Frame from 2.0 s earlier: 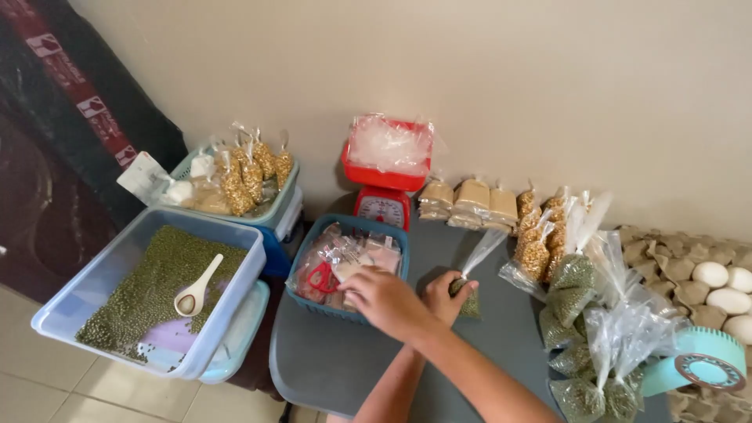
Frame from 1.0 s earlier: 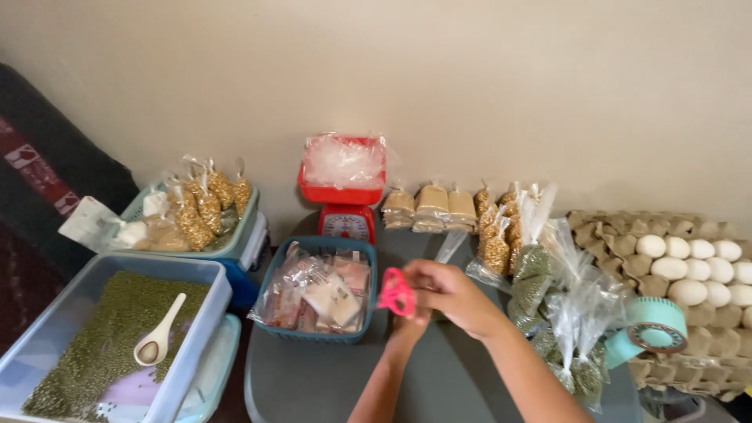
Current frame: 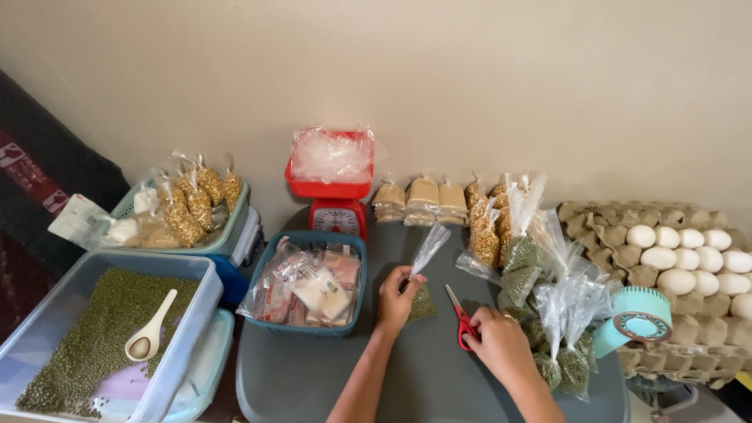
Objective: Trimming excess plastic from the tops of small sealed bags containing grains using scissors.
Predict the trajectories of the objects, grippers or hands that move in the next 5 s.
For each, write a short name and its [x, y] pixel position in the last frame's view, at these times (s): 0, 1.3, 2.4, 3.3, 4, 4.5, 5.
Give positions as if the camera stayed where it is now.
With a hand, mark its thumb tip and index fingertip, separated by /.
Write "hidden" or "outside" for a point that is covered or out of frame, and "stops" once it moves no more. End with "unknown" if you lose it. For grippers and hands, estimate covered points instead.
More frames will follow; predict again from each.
red-handled scissors: [462, 322] [463, 277] [455, 271] [454, 257] [454, 277] stops
clear plastic offcut: hidden hidden hidden [404, 235] [416, 190] hidden hidden
left hand: [419, 276]/[418, 274] [419, 285]/[423, 253] [420, 287]/[432, 256] [412, 281]/[412, 246] [410, 211]/[408, 209] [327, 142]/[326, 129] [331, 152]/[319, 143]
right hand: [468, 337]/[475, 329] [468, 292]/[474, 284] [460, 283]/[466, 278] [458, 273]/[464, 273] [445, 286]/[445, 287] stops

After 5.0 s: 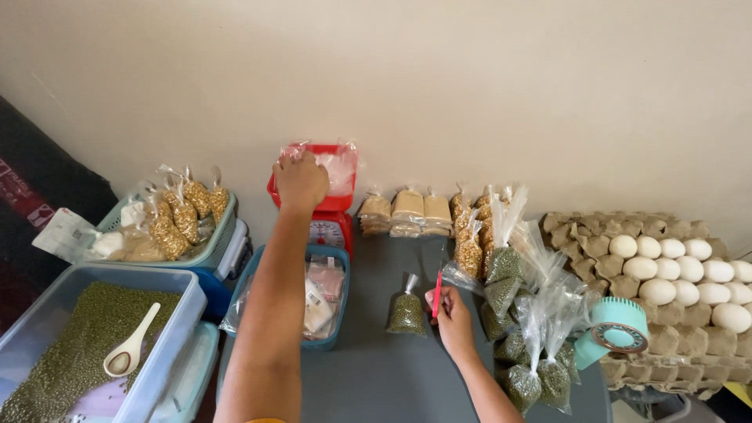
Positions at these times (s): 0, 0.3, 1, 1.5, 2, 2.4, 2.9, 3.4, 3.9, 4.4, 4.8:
red-handled scissors: [438, 288] [445, 286] [454, 293] [447, 282] [448, 276] [447, 272] [439, 292] [434, 299] stops
small bag of mung beans: [407, 313] [407, 313] [415, 322] [419, 324] [420, 323] [421, 324] [411, 311] [419, 306] [410, 301] stops
left hand: [318, 165]/[307, 157] [322, 148]/[315, 145] [426, 296]/[422, 289] [422, 300]/[414, 296] [423, 299]/[416, 300] [423, 300]/[418, 301] [410, 289]/[405, 290] [411, 285]/[419, 286] [397, 279]/[410, 280] [414, 286]/[411, 286] [419, 290]/[413, 285]
right hand: [430, 300]/[429, 299] [436, 294]/[434, 292] [434, 296]/[441, 290] [421, 289]/[431, 284] [422, 283]/[433, 277] [422, 281]/[434, 275] [416, 294]/[424, 286] [417, 306]/[428, 295] stops

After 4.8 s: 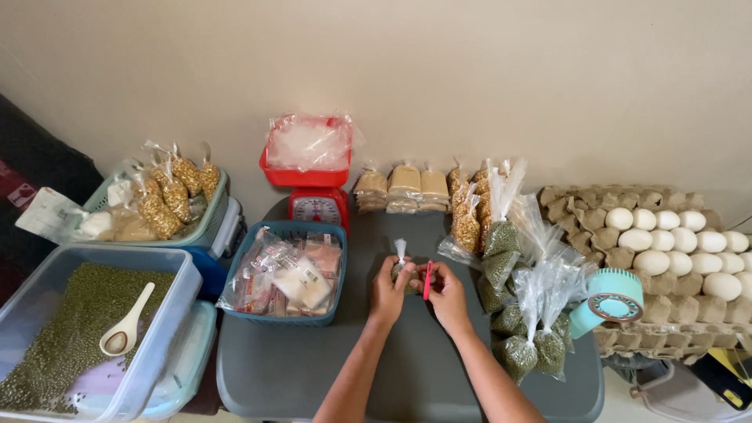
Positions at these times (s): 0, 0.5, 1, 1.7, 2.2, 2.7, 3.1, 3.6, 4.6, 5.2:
red-handled scissors: [428, 276] [441, 271] [441, 269] [439, 274] [439, 273] [438, 274] [435, 274] [434, 274] [428, 270] [437, 270]
small bag of mung beans: [404, 275] [402, 266] [384, 212] [375, 200] [375, 200] [373, 200] [371, 205] stops
small bag of mung beans: [502, 236] [502, 236] [502, 236] [502, 236] [502, 236] [502, 236] [502, 236] [502, 236] [500, 233] [474, 216]
left hand: [413, 265]/[407, 260] [416, 277]/[401, 257] [397, 221]/[386, 205] [381, 212]/[360, 189] [388, 211]/[355, 185] [382, 210]/[358, 186] [383, 229]/[378, 217] [389, 231]/[381, 218] [520, 241]/[486, 230] [496, 228]/[470, 208]
right hand: [408, 283]/[420, 271] [422, 273]/[432, 260] [417, 277]/[429, 260] [418, 277]/[425, 265] [418, 279]/[425, 267] [417, 279]/[425, 267] [416, 280]/[424, 268] [416, 280]/[423, 268] [436, 273]/[433, 276] [430, 276]/[431, 276]

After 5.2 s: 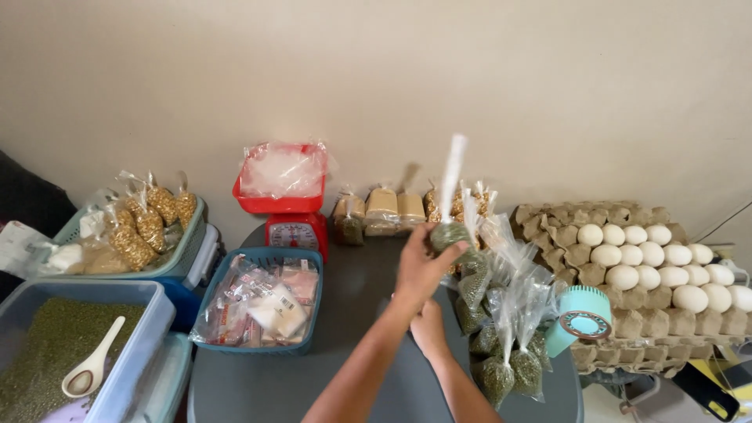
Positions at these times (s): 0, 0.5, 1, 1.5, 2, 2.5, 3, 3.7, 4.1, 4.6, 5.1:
red-handled scissors: [416, 291] [424, 292] [417, 280] [414, 269] [411, 267] [407, 265] [409, 238] [395, 227] [396, 226] [422, 271] [398, 298]
small bag of mung beans: [448, 237] [388, 304] [395, 317] [396, 318] [396, 316] [396, 319] [395, 320] [393, 320] [393, 318] [388, 317] [385, 317]
left hand: [467, 249]/[443, 230] [396, 306]/[393, 288] [397, 296]/[399, 291] [399, 295]/[397, 298] [397, 292]/[398, 296] [394, 296]/[396, 301] [395, 296]/[397, 302] [394, 296]/[396, 302] [391, 292]/[395, 295] [382, 288]/[388, 286] [383, 291]/[382, 276]
right hand: [410, 297]/[410, 297] [411, 286]/[414, 277] [396, 283]/[404, 277] [391, 275]/[402, 271] [390, 273]/[399, 268] [383, 273]/[390, 268] [386, 248]/[395, 246] [375, 236]/[386, 237] [376, 236]/[386, 232] [412, 270]/[410, 271] [384, 309]/[400, 296]

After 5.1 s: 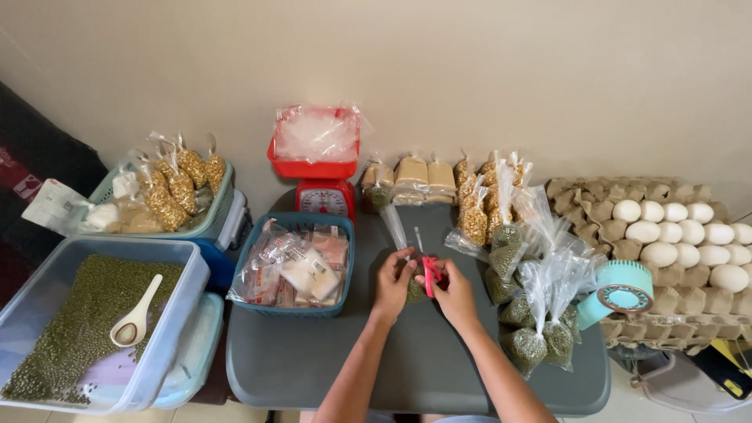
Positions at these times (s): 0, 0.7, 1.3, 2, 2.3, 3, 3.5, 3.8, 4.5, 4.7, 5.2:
red-handled scissors: [428, 269] [458, 261] [458, 260] [455, 261] [455, 260] [446, 263] [431, 262] [448, 262] [438, 254] stops
left hand: [412, 262]/[411, 247] [443, 294]/[428, 261] [424, 287]/[409, 255] [437, 310]/[421, 272] [426, 299]/[409, 267] [406, 256]/[406, 256] [403, 261]/[409, 251] [396, 265]/[404, 244] [408, 270]/[413, 240] stops
right hand: [413, 280]/[429, 268] [448, 258]/[441, 263] [449, 257]/[441, 262] [446, 260]/[439, 264] [441, 261]/[439, 262] [434, 266]/[430, 270] [423, 270]/[430, 276] [453, 277]/[459, 278] [442, 270]/[450, 265] [440, 266]/[447, 262] [442, 263]/[445, 260]

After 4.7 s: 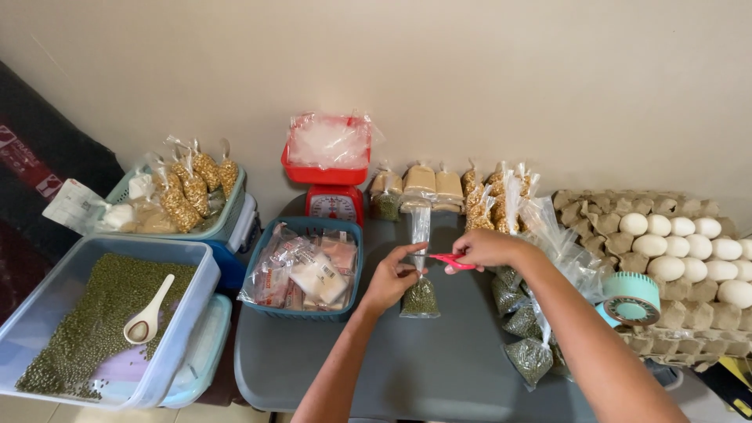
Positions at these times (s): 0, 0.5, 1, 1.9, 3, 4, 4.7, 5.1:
clear plastic offcut: hidden hidden hidden [407, 225] [314, 120] hidden hidden hidden
left hand: [419, 277]/[425, 245] [420, 274]/[427, 245] [419, 274]/[426, 243] [418, 269]/[417, 243] [334, 135]/[329, 138] [353, 142]/[347, 147] [424, 222]/[402, 204] [441, 290]/[422, 276]
right hand: [450, 274]/[456, 270] [452, 271]/[455, 268] [454, 269]/[458, 269] [429, 252]/[436, 260] [433, 261]/[435, 268] [433, 261]/[436, 270] [438, 258]/[439, 269] [435, 264]/[444, 264]

